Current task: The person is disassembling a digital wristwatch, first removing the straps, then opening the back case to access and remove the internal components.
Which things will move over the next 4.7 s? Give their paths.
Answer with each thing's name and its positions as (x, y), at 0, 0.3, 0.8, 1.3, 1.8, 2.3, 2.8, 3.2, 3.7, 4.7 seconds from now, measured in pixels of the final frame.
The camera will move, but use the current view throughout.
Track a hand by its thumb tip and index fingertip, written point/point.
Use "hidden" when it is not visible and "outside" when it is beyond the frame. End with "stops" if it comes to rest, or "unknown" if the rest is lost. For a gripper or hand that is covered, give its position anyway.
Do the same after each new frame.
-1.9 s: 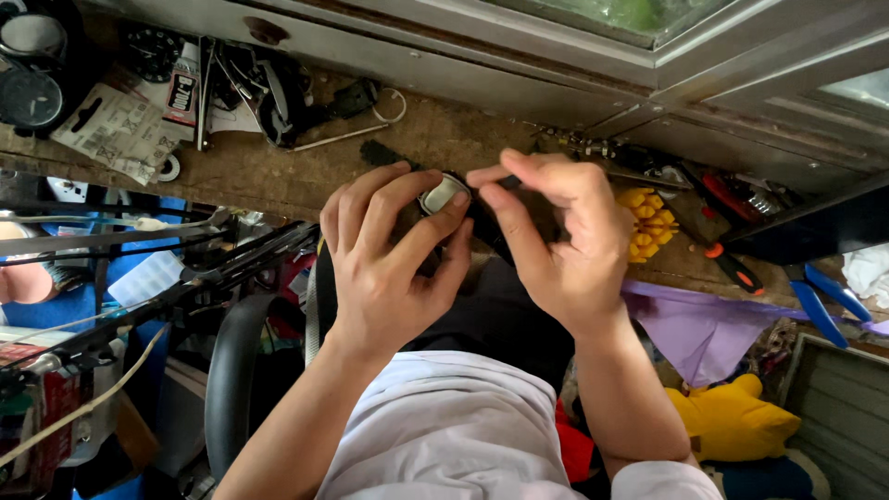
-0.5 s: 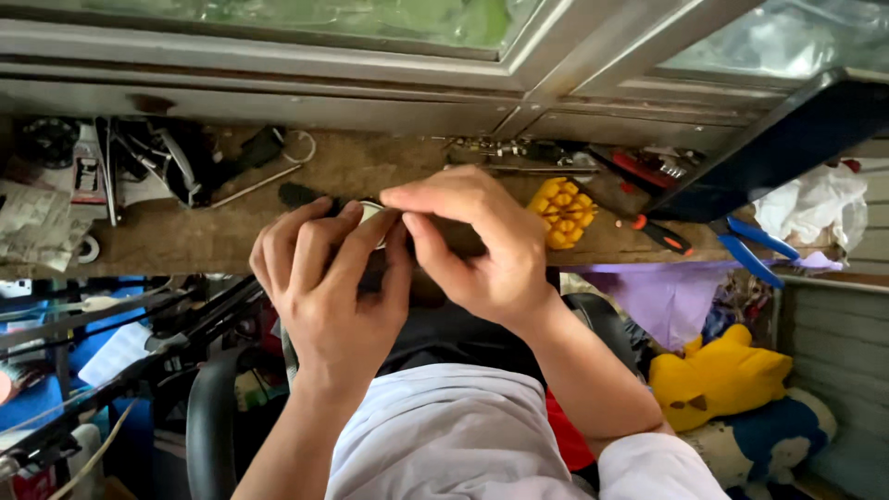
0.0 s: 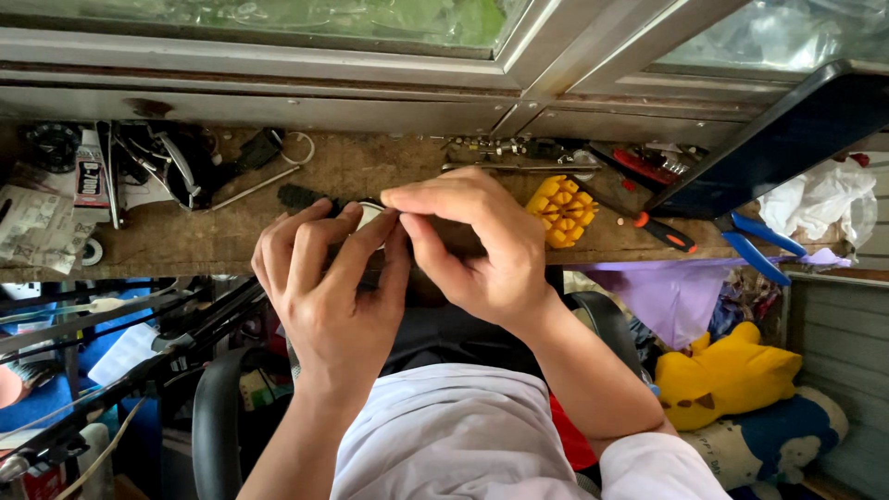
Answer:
small black precision screwdriver: hidden (390, 215) (395, 212) (399, 210) (404, 208) (405, 209) (441, 184) (429, 190) (447, 182) (438, 187)
black digital wristwatch: (372, 221) (369, 220) (375, 225) (379, 230) (371, 231) (365, 231) (365, 231) (364, 232) (383, 226) (390, 223)
left hand: (398, 221)/(393, 216) (391, 227)/(388, 231) (397, 219)/(391, 217) (401, 228)/(375, 208) (381, 242)/(372, 218) (386, 241)/(350, 198) (384, 242)/(352, 198) (384, 242)/(350, 200) (397, 234)/(374, 204) (400, 236)/(378, 201)
right hand: (407, 205)/(397, 197) (392, 219)/(401, 207) (407, 210)/(403, 199) (414, 204)/(405, 193) (415, 208)/(404, 190) (398, 214)/(393, 202) (435, 192)/(420, 159) (423, 205)/(415, 175) (444, 193)/(438, 166) (434, 195)/(439, 172)

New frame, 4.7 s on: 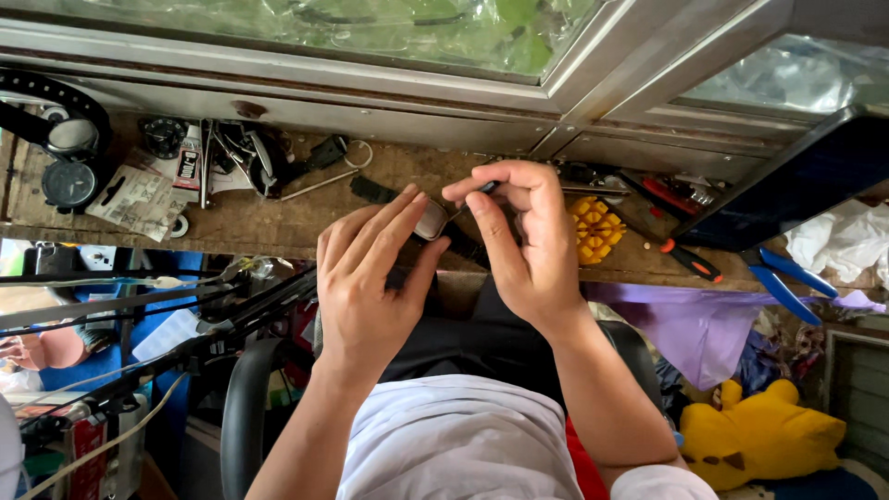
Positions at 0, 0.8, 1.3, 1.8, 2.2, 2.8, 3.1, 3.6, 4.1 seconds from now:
small black precision screwdriver: (481, 192) (472, 198) (471, 196) (470, 194) (481, 192) (499, 190) (498, 190) (482, 195) (465, 199)
silver square watch back cover: (431, 219) (431, 220) (431, 220) (431, 219) (427, 212) (426, 179) (433, 178) (424, 177) (424, 177)
left hand: (440, 237)/(426, 202) (439, 236)/(425, 202) (440, 234)/(425, 201) (440, 233)/(425, 201) (437, 226)/(423, 195) (443, 191)/(429, 155) (444, 193)/(428, 162) (424, 240)/(418, 209) (420, 249)/(425, 231)
right hand: (477, 199)/(483, 179) (478, 200)/(458, 179) (463, 203)/(464, 194) (477, 202)/(477, 174) (495, 200)/(504, 175) (514, 198)/(529, 177) (514, 198)/(526, 177) (493, 204)/(501, 182) (475, 204)/(484, 184)

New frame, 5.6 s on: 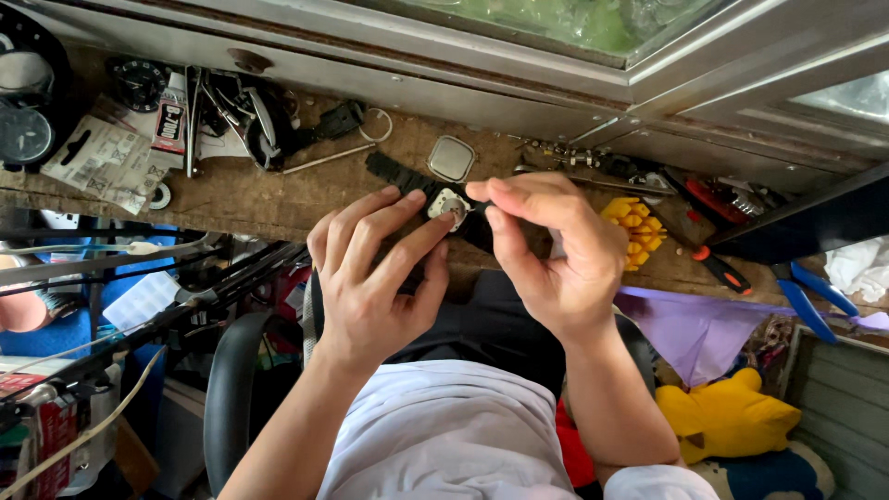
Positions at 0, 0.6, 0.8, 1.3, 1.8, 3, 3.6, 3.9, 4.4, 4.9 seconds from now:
small black precision screwdriver: (479, 206) (476, 204) (478, 210) hidden hidden hidden (504, 194) (481, 205) (506, 181) (500, 174)
black digital wristwatch: (447, 208) (446, 208) (448, 209) hidden hidden hidden (460, 229) (462, 230) (447, 215) (445, 212)
left hand: (439, 236)/(451, 218) (437, 233)/(449, 222) (449, 236)/(452, 223) (470, 209)/(484, 207) (477, 202)/(483, 204) (470, 213)/(483, 199) (479, 215)/(483, 202) (478, 217)/(480, 197) (468, 215)/(465, 152) (438, 212)/(454, 181)
right hand: (499, 207)/(498, 194) (496, 201)/(499, 192) (500, 210)/(492, 204) (479, 217)/(499, 195) (479, 207)/(492, 197) (486, 206)/(497, 201) (491, 199)/(529, 179) (499, 197)/(506, 194) (513, 174)/(515, 152) (500, 174)/(496, 158)

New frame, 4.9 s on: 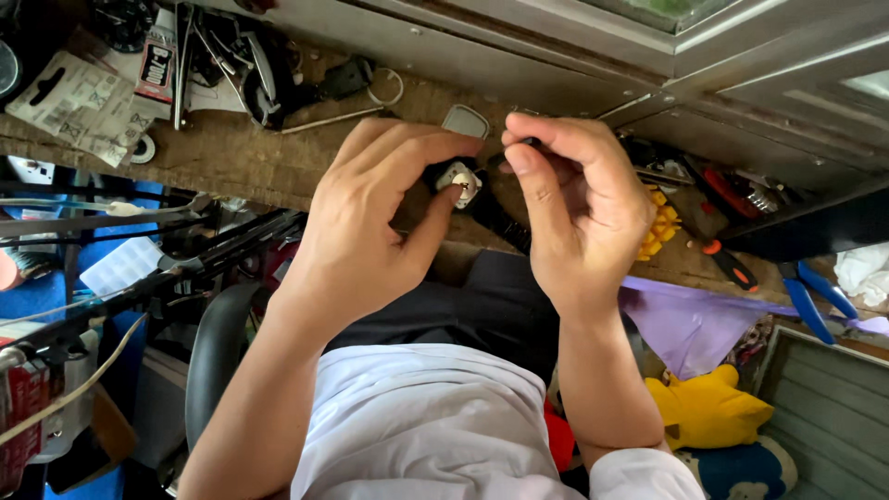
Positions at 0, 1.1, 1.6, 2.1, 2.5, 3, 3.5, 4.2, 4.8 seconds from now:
small black precision screwdriver: (522, 146) (507, 146) (498, 160) (495, 158) (488, 155) (495, 157) (503, 160) (496, 157) (494, 162)
left hand: (452, 183)/(472, 150) (452, 183)/(476, 149) (452, 183)/(479, 159) (454, 186)/(480, 157) (479, 164)/(485, 157) (493, 176)/(488, 164) (492, 176)/(488, 162) (488, 180)/(495, 135) (478, 175)/(494, 152)
right hand: (522, 145)/(519, 127) (514, 146)/(514, 129) (501, 159)/(504, 144) (496, 160)/(519, 137) (500, 162)/(507, 148) (497, 153)/(506, 146) (489, 160)/(516, 102) (505, 154)/(506, 128) (511, 158)/(502, 140)

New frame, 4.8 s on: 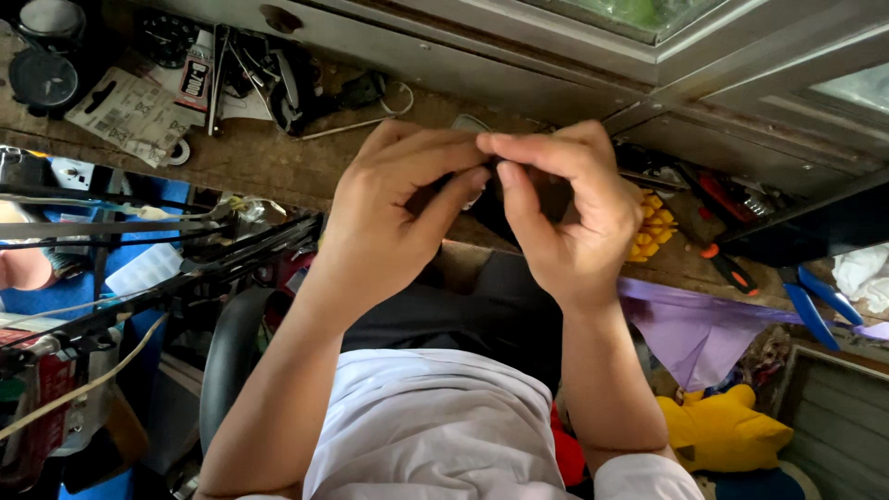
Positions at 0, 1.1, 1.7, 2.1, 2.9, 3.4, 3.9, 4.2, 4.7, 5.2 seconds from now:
small black precision screwdriver: (493, 161) (504, 145) (489, 142) (480, 146) (476, 154) (476, 152) (485, 142) (458, 159) stops
left hand: (479, 174)/(494, 153) (431, 147)/(465, 120) (432, 152)/(466, 142) (428, 155)/(467, 139) (462, 166)/(475, 166) (461, 172)/(475, 155) stops
right hand: (508, 157)/(500, 141) (513, 146)/(508, 123) (503, 145)/(505, 116) (491, 147)/(491, 122) (480, 148)/(483, 135) (485, 150)/(480, 119) (485, 146)/(490, 95) (467, 159)/(477, 140) (489, 152)/(474, 143) (483, 153)/(485, 140)

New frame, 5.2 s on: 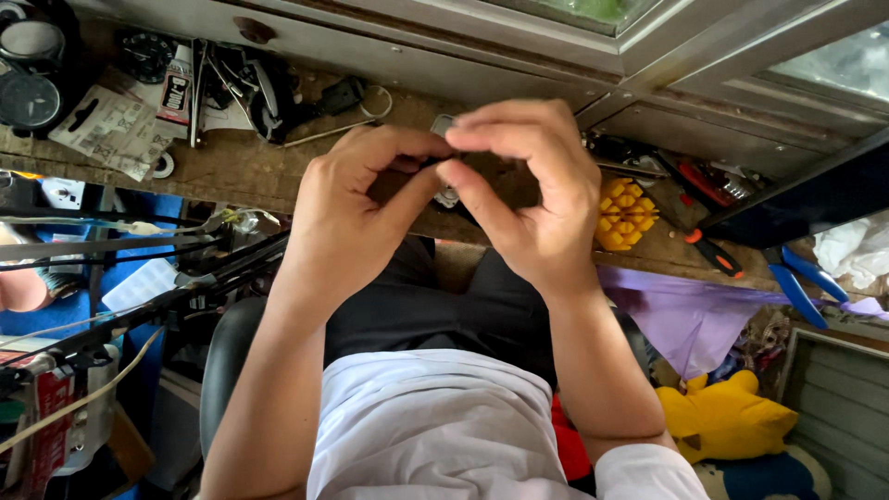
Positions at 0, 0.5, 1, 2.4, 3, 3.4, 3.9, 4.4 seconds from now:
small black precision screwdriver: (436, 160) (439, 154) (463, 142) hidden hidden hidden (450, 173) (453, 164)
left hand: (444, 169)/(452, 154) (436, 167)/(450, 155) (414, 147)/(448, 134) (422, 178)/(450, 166) (438, 180)/(434, 183) (441, 186)/(428, 187) (439, 184)/(445, 176) (441, 181)/(452, 170)
right hand: (458, 151)/(459, 138) (447, 153)/(447, 134) (474, 145)/(478, 117) (446, 174)/(443, 154) (441, 175)/(454, 162) (438, 183)/(430, 153) (455, 163)/(444, 152) (455, 167)/(429, 134)

